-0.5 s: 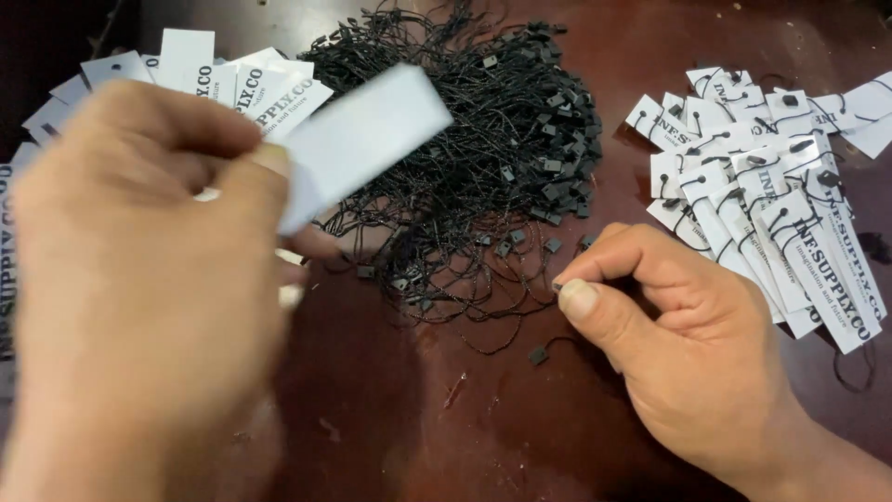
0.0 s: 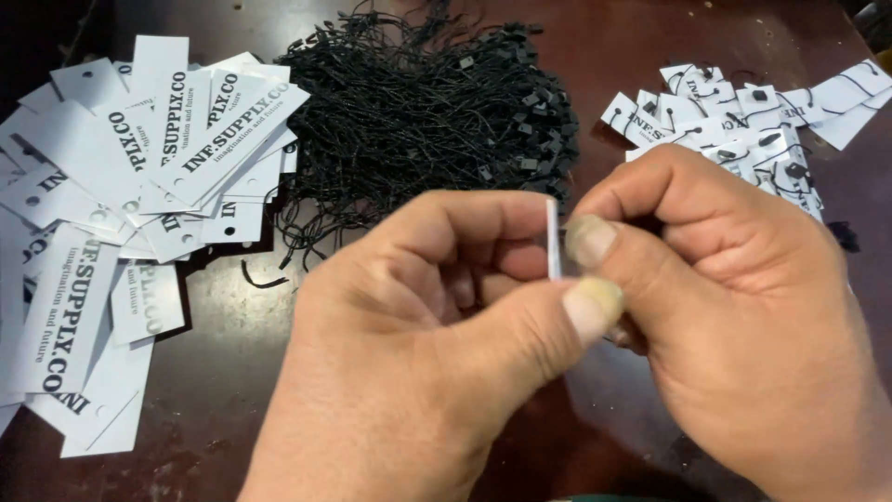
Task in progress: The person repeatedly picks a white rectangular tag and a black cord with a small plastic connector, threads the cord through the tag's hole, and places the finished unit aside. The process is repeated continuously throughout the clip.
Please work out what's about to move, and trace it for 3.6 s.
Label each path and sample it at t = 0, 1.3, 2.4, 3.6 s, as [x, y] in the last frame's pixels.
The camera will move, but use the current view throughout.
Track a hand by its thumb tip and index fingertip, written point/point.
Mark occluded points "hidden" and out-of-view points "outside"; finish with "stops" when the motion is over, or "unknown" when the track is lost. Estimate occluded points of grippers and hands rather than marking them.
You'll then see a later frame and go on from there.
white rectangular tag: [553, 240] [604, 257] [605, 338] [692, 375]
black cord with plastic connector: [563, 227] [629, 351] hidden [635, 281]
left hand: [608, 296]/[565, 216] [594, 301]/[622, 230] [599, 303]/[565, 309] [606, 312]/[607, 319]
right hand: [575, 232]/[577, 253] [621, 236]/[620, 268] [621, 342]/[580, 322] [662, 239]/[602, 269]

